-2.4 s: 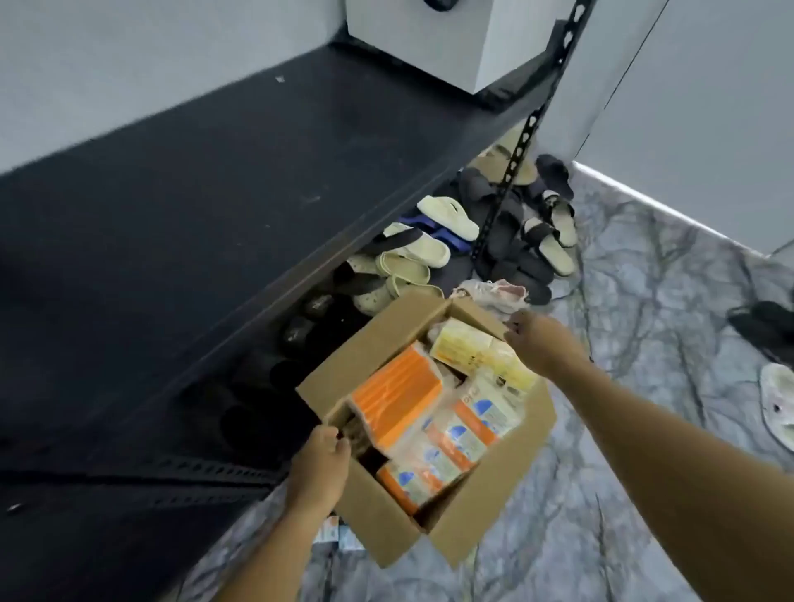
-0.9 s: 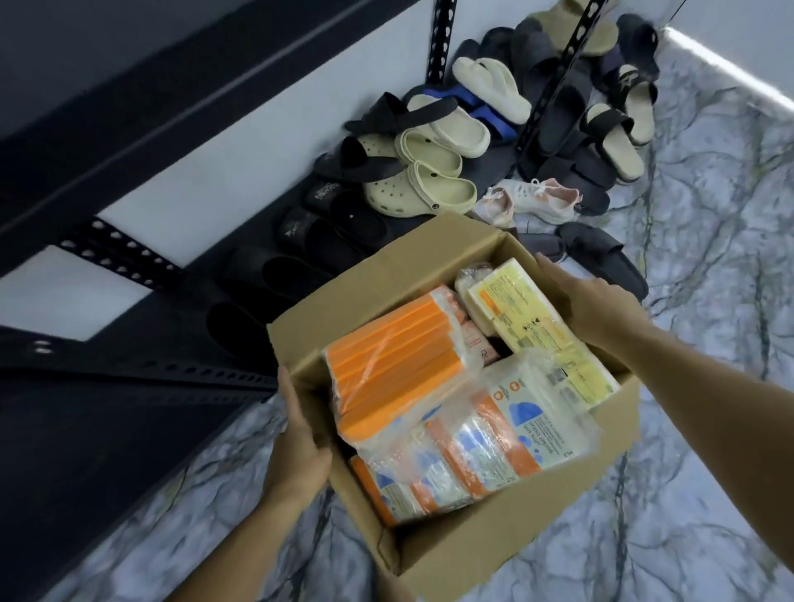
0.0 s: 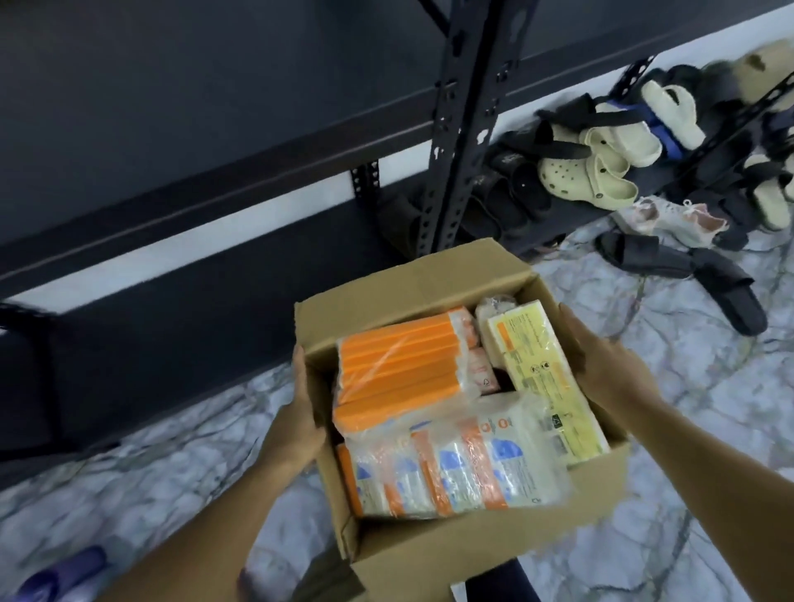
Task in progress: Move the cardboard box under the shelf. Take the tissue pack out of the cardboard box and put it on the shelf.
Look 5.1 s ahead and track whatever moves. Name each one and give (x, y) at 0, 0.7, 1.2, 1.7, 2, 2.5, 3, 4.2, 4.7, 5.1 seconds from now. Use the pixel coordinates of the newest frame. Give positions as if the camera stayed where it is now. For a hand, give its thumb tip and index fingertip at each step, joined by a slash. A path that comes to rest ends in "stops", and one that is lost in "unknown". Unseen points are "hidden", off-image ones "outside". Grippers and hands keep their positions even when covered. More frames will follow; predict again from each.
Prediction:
open cardboard box: (457, 416) (312, 454) (307, 448) (299, 453) (302, 450) (298, 433) stops
orange-topped white tissue pack: (401, 372) (231, 421) (234, 420) (227, 425) (231, 421) (230, 407) (215, 404) (222, 418) (207, 440) (161, 418)
long orange-striped tissue multipack: (453, 465) (275, 501) (276, 494) (264, 501) (267, 500) (266, 482) (250, 478) (257, 495) (263, 483) (257, 428)
left hand: (349, 400)/(300, 335) (173, 451)/(117, 402) (181, 448)/(154, 415) (170, 448)/(108, 421) (157, 441)/(128, 407) (134, 406)/(133, 391) (169, 376)/(162, 357) (238, 450)/(225, 410) (180, 426)/(196, 431) (114, 397)/(131, 392)
right hand: (578, 360)/(565, 301) (397, 393)/(377, 341) (377, 394)/(367, 347) (360, 358)/(344, 319) (353, 339)/(346, 314) (344, 307)/(349, 307) (252, 350)/(255, 329) (249, 482)/(269, 434) (279, 444)/(279, 423) (271, 368)/(263, 354)

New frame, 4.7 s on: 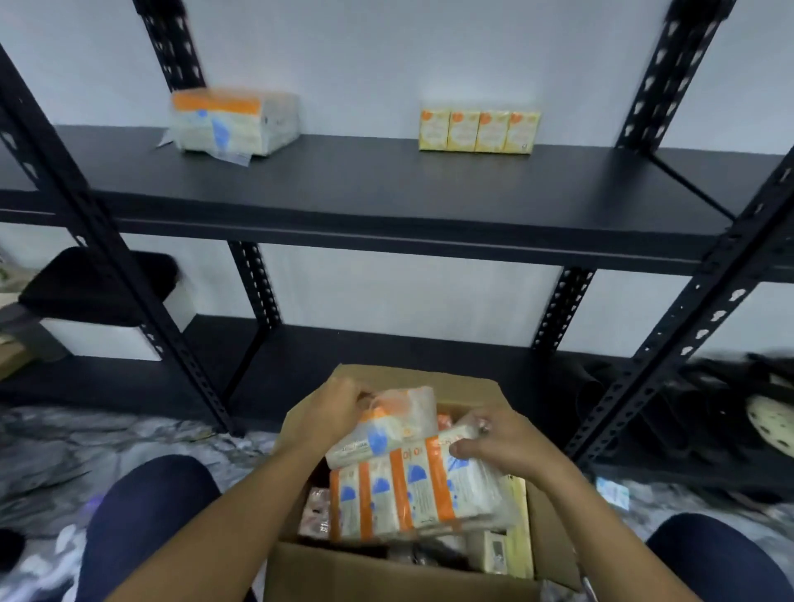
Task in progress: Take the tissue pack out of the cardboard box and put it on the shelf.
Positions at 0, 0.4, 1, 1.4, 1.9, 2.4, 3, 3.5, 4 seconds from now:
orange-topped white tissue pack: (385, 425) (379, 379) (396, 248) (390, 59) (409, 96) (485, 88) (517, 124) (514, 130) (512, 130)
long orange-striped tissue multipack: (416, 487) (460, 417) (613, 259) (751, 45) (675, 69) (662, 105) (659, 130) (649, 137) (631, 185)
left hand: (375, 400)/(380, 413) (364, 346)/(373, 350) (382, 178)/(392, 195) outside (370, 12)/(394, 27) (450, 14)/(476, 27) (502, 75)/(500, 94) (514, 70)/(517, 89) (524, 74)/(519, 93)
right hand: (454, 453)/(457, 439) (501, 370)/(495, 360) (688, 121)/(673, 113) outside outside (722, 109)/(736, 134) (601, 165)/(662, 129) (627, 163)/(656, 134) (581, 64)/(568, 79)

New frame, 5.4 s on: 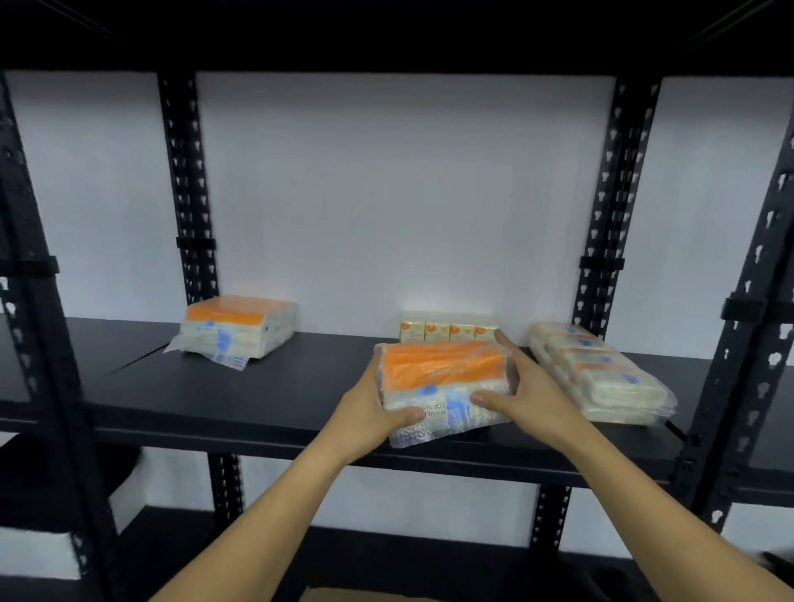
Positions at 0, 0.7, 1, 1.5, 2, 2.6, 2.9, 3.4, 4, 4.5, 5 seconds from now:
orange-topped white tissue pack: (444, 389) (251, 268) (232, 274) (230, 286) stops
left hand: (428, 411)/(407, 348) (220, 274)/(209, 245) (208, 280)/(191, 261) (206, 298)/(206, 280) (212, 296)/(203, 280) (239, 320)/(231, 287) (317, 428)/(332, 402) outside outside outside outside
right hand: (472, 396)/(496, 327) (262, 277)/(301, 239) (241, 280)/(276, 244) (236, 299)/(270, 259) (237, 301)/(273, 256) (277, 313)/(310, 273) (348, 403)/(359, 358) outside outside outside outside

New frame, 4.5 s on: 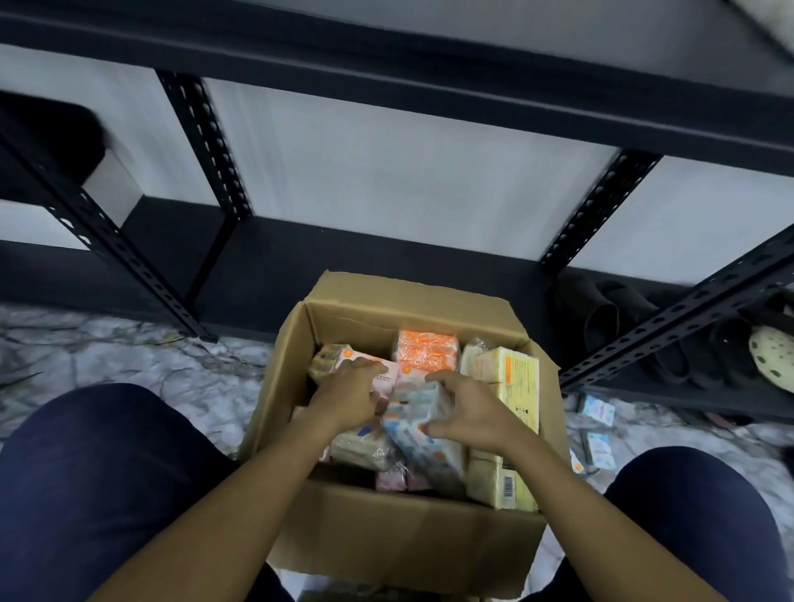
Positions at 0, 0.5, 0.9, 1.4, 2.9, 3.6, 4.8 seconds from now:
pink pocket tissue pack: (370, 372) (380, 384) (381, 364) (391, 245) outside outside outside
blue pocket tissue pack: (424, 432) (445, 392) (468, 360) (608, 268) outside outside outside
left hand: (377, 392)/(385, 365) (372, 405)/(373, 356) (364, 381)/(368, 333) (356, 287)/(344, 176) outside outside outside
right hand: (424, 429)/(426, 383) (464, 339)/(474, 318) (492, 296)/(499, 274) (620, 111)/(627, 64) outside outside outside

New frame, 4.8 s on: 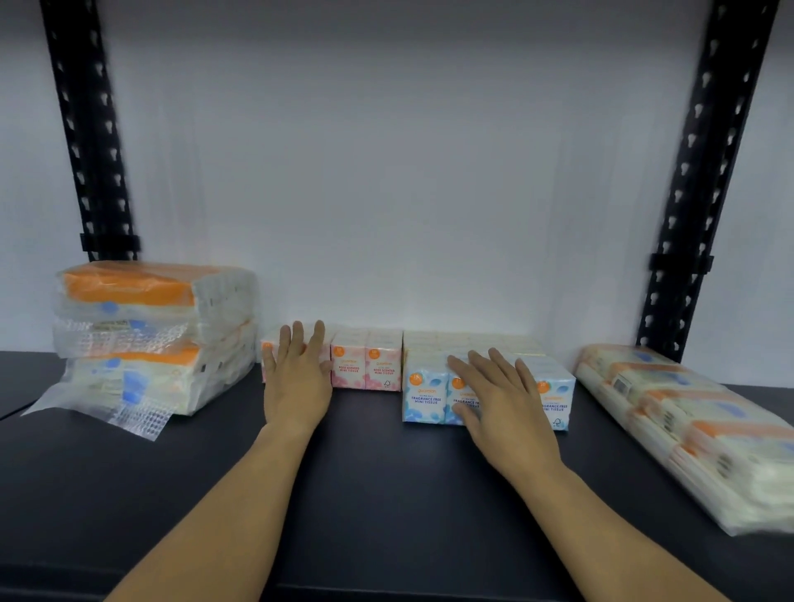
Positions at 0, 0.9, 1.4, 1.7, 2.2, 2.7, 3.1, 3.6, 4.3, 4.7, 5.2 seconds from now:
yellow pocket tissue pack: outside outside outside outside outside outside outside outside (294, 581) (323, 399) (341, 426)
long orange-striped tissue multipack: outside outside outside outside outside outside outside outside hidden outside (629, 425)
left hand: (320, 355)/(312, 316) outside/(336, 594) outside outside outside outside outside outside (188, 448)/(195, 349) (244, 345)/(227, 303) (268, 398)/(264, 364)
right hand: (459, 394)/(454, 345) outside outside outside outside outside outside outside outside (731, 226)/(683, 200) (573, 261)/(559, 267)

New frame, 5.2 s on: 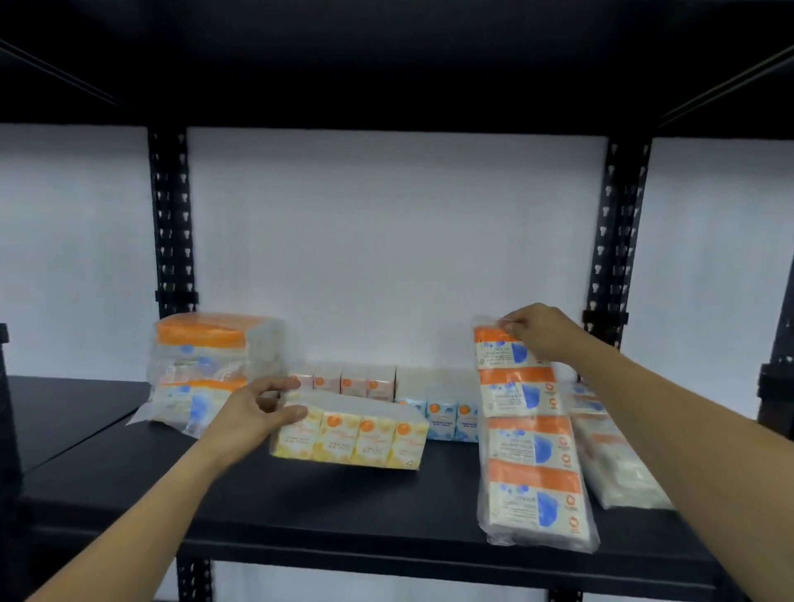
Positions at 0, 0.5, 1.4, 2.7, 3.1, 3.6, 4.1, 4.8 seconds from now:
yellow pocket tissue pack: (350, 433) (352, 441) (331, 425) (332, 406) stops
long orange-striped tissue multipack: (528, 432) (516, 448) (504, 434) (504, 434) (504, 434) (504, 434) (522, 437) (619, 402)
left hand: (304, 413)/(302, 391) (301, 432)/(302, 405) (291, 421)/(281, 393) (297, 403)/(292, 382) (309, 410)/(305, 378) (436, 412)/(433, 392) (510, 418)/(484, 399) (586, 374)/(615, 390)
right hand: (506, 324)/(500, 327) (477, 350)/(472, 358) (368, 429)/(353, 392) (363, 410)/(353, 383) (413, 364)/(409, 339) (523, 404)/(537, 375) (542, 434)/(537, 419) (654, 396)/(641, 394)

